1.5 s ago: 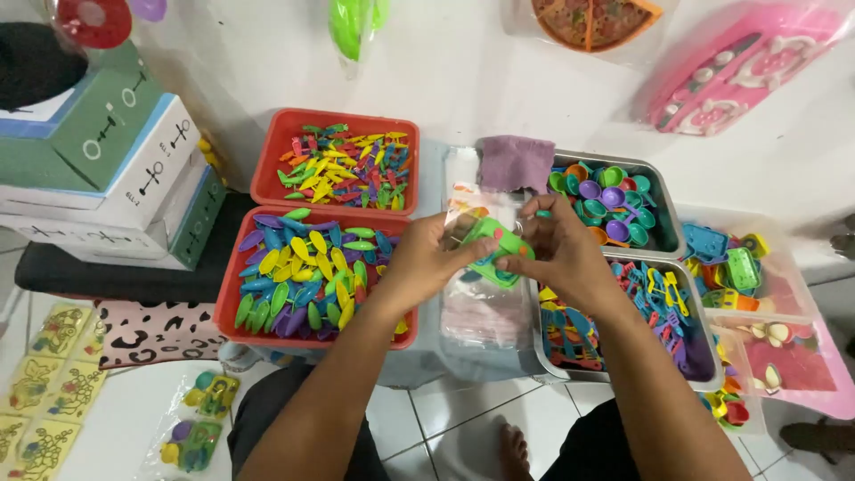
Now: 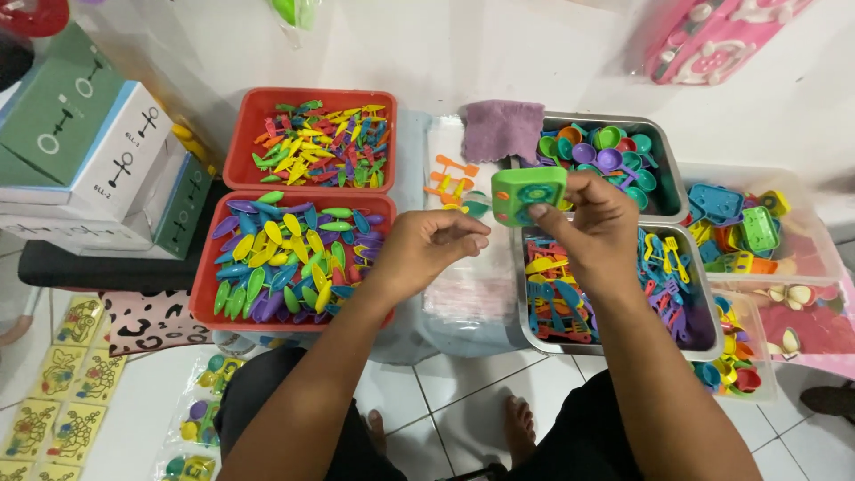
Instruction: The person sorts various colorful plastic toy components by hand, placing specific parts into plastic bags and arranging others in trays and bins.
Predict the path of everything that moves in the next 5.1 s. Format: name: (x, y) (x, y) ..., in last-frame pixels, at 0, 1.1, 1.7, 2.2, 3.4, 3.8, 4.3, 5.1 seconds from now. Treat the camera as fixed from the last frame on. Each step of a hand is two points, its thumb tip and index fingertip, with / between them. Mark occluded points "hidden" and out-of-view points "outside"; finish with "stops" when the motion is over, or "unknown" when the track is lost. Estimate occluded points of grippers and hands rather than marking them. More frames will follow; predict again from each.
green toy stove: (528, 195) (501, 205) (495, 220) (495, 227) (484, 250) (479, 238) stops
clear plastic bag: (492, 214) (479, 220) (485, 225) (491, 229) (479, 229) (482, 216) (485, 210) (496, 204)
left hand: (482, 245)/(485, 232) (482, 250)/(483, 240) (479, 250)/(480, 241) (483, 248)/(484, 247) (476, 247)/(484, 242) (466, 232)/(479, 208) (481, 262)/(482, 242) (481, 260)/(484, 240)
right hand: (530, 211)/(539, 187) (513, 212)/(520, 173) (504, 223)/(504, 186) (505, 223)/(504, 200) (464, 269)/(464, 229) (509, 222)/(507, 213) (519, 230)/(519, 222) (502, 241)/(505, 206)

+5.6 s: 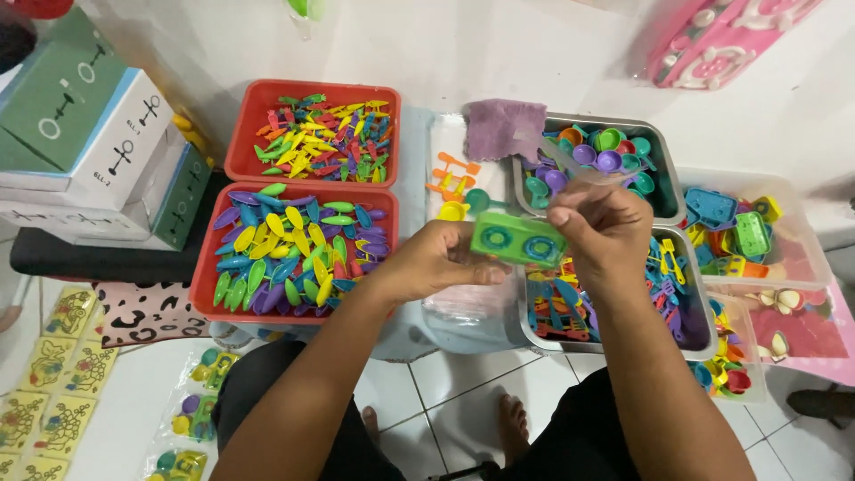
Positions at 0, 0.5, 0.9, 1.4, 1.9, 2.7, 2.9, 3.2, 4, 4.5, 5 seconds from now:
green toy stove: (518, 240) (508, 233) (504, 242) (518, 232) (503, 257) (514, 253) (499, 243) (484, 253) (471, 252) (457, 318) (451, 305)
clear plastic bag: (548, 200) (533, 189) (531, 186) (556, 195) (536, 200) (554, 188) (528, 175) (530, 176) (519, 124) (464, 245) (444, 232)
left hand: (495, 279)/(502, 253) (494, 265)/(497, 251) (495, 266)/(499, 253) (495, 272)/(504, 247) (501, 273)/(512, 240) (492, 254)/(502, 240) (483, 237)/(489, 223) (482, 222)/(483, 225) (469, 201)/(474, 192) (452, 206)/(468, 196) (433, 183)/(443, 175)
right hand: (552, 211)/(563, 205) (552, 215)/(548, 210) (550, 211)/(553, 206) (556, 219)/(560, 213) (529, 230)/(535, 219) (556, 208)/(562, 193) (528, 233)/(528, 215) (511, 239)/(513, 225) (492, 266)/(484, 234) (481, 286)/(468, 259) (513, 201)/(510, 188)

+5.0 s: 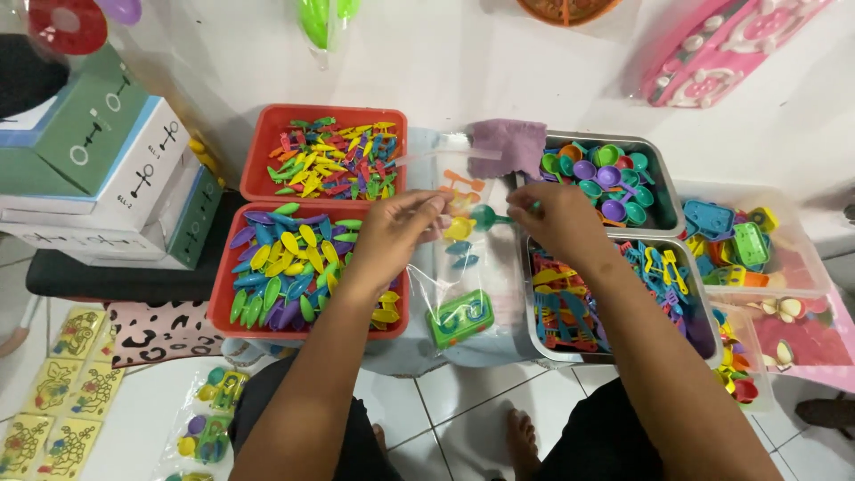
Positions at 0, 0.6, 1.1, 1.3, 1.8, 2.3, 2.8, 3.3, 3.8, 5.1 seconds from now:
clear plastic bag: (452, 247) (459, 244) (449, 242) (453, 241) (457, 268) (478, 281) (482, 275) (481, 274) (476, 269) (475, 264)
orange toy utensil set: (461, 188) (459, 174) (458, 162) (492, 161) (554, 216) (540, 179) (533, 187) (499, 216) (490, 217) (490, 228)
left hand: (440, 202)/(449, 194) (435, 204)/(444, 197) (437, 204)/(449, 195) (444, 206)/(454, 194) (474, 230)/(485, 219) (496, 262)/(505, 243) (499, 271)/(506, 251) (489, 261)/(495, 250) (482, 246)/(488, 233) (488, 251)/(493, 236)
right hand: (515, 217)/(512, 205) (456, 186)/(454, 170) (476, 165)/(483, 155) (531, 151)/(532, 126) (604, 204)/(609, 176) (581, 185)/(601, 161) (574, 186)/(592, 168) (542, 215)/(550, 189) (522, 210)/(524, 176) (500, 230)/(494, 193)

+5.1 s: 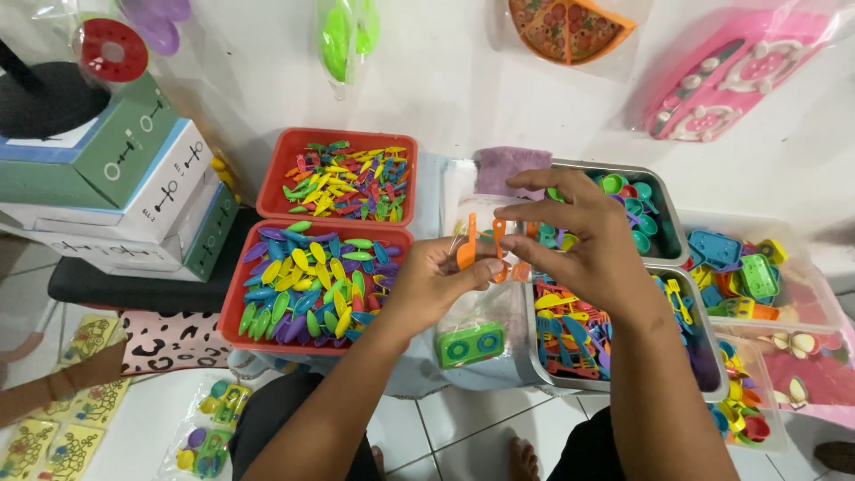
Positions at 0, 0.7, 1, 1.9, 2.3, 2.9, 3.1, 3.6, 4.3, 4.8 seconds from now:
green toy stove: (470, 343) (480, 324) (485, 315) (499, 303) (497, 309) (488, 304) (484, 303) (480, 294) (479, 291) (483, 297)
clear plastic bag: (481, 283) (509, 236) (515, 236) (549, 210) (542, 205) (535, 208) (541, 213) (534, 202) (520, 182) (530, 194)
orange toy utensil set: (494, 249) (524, 225) (526, 221) (533, 233) (507, 252) (503, 252) (502, 255) (495, 246) (492, 240) (498, 252)
left hand: (494, 272)/(499, 257) (507, 296)/(516, 269) (504, 293)/(516, 273) (506, 302)/(518, 283) (504, 296)/(505, 293) (501, 278)/(495, 296) (498, 273)/(489, 297) (490, 266)/(482, 281) (483, 259)/(488, 264) (495, 266)/(501, 259)
right hand: (505, 251)/(500, 216) (542, 220)/(548, 206) (545, 211)/(552, 197) (548, 210)/(548, 201) (532, 245)/(523, 217) (538, 225)/(534, 206) (539, 231)/(538, 215) (536, 232)/(531, 208) (528, 224)/(525, 202) (531, 229)/(536, 213)

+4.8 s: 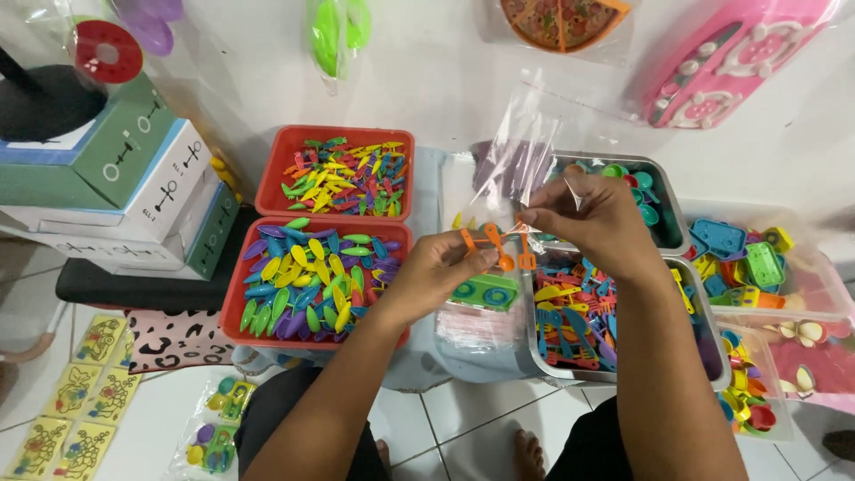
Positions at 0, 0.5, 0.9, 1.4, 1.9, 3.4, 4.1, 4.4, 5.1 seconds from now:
green toy stove: (482, 291) (483, 291) (487, 292) (483, 295) (481, 296) (498, 278) (494, 280) (501, 277) (502, 274)
clear plastic bag: (528, 187) (527, 184) (531, 187) (527, 200) (526, 201) (530, 194) (519, 215) (527, 220) (530, 215)
orange toy utensil set: (497, 246) (489, 242) (487, 240) (485, 250) (487, 248) (509, 227) (503, 232) (511, 234) (521, 238)
left hand: (493, 259)/(499, 253) (494, 263)/(494, 251) (495, 273)/(487, 258) (491, 273)/(491, 259) (492, 270)/(492, 256) (496, 274)/(505, 247) (502, 287)/(486, 282) (500, 284)/(493, 277) (501, 291)/(504, 262)
right hand: (529, 222)/(534, 206) (518, 223)/(515, 198) (518, 213)/(518, 202) (519, 231)/(515, 219) (516, 247)/(516, 230) (519, 225)/(520, 206) (523, 216)/(516, 193) (532, 221)/(530, 198) (542, 195)/(536, 185)

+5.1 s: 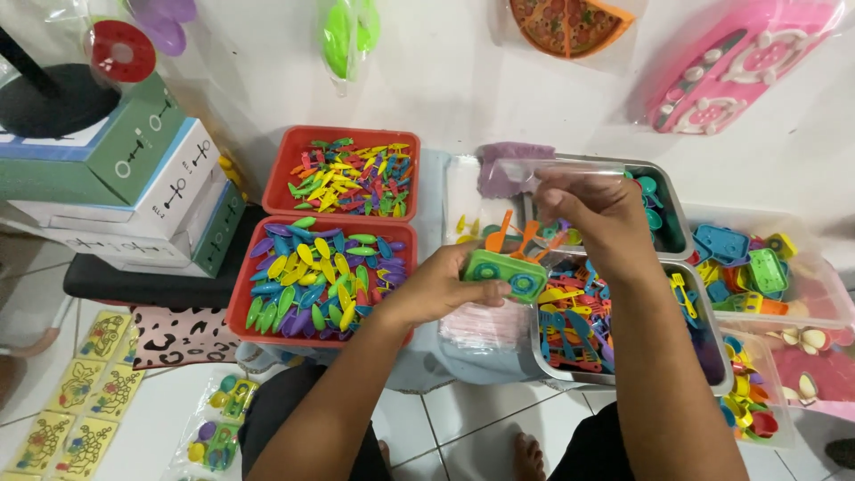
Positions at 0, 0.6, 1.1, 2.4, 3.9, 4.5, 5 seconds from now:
green toy stove: (505, 275) (507, 266) (510, 264) (495, 250) (499, 263) (463, 320) (466, 314)
clear plastic bag: (534, 216) (530, 218) (536, 220) (522, 202) (498, 239) (463, 242) (468, 247)
orange toy utensil set: (525, 239) (521, 234) (521, 234) (499, 223) hidden (457, 304) (466, 293)
left hand: (504, 292)/(508, 263) (507, 286)/(507, 252) (510, 289)/(509, 257) (496, 262)/(494, 239) (490, 250)/(494, 222) (452, 216)/(453, 182) (465, 222)/(475, 207)
right hand: (546, 197)/(540, 187) (522, 218)/(521, 210) (531, 226)/(533, 215) (540, 235)/(539, 218) (518, 263)/(510, 252) (485, 314)/(473, 289) (498, 278)/(491, 273)

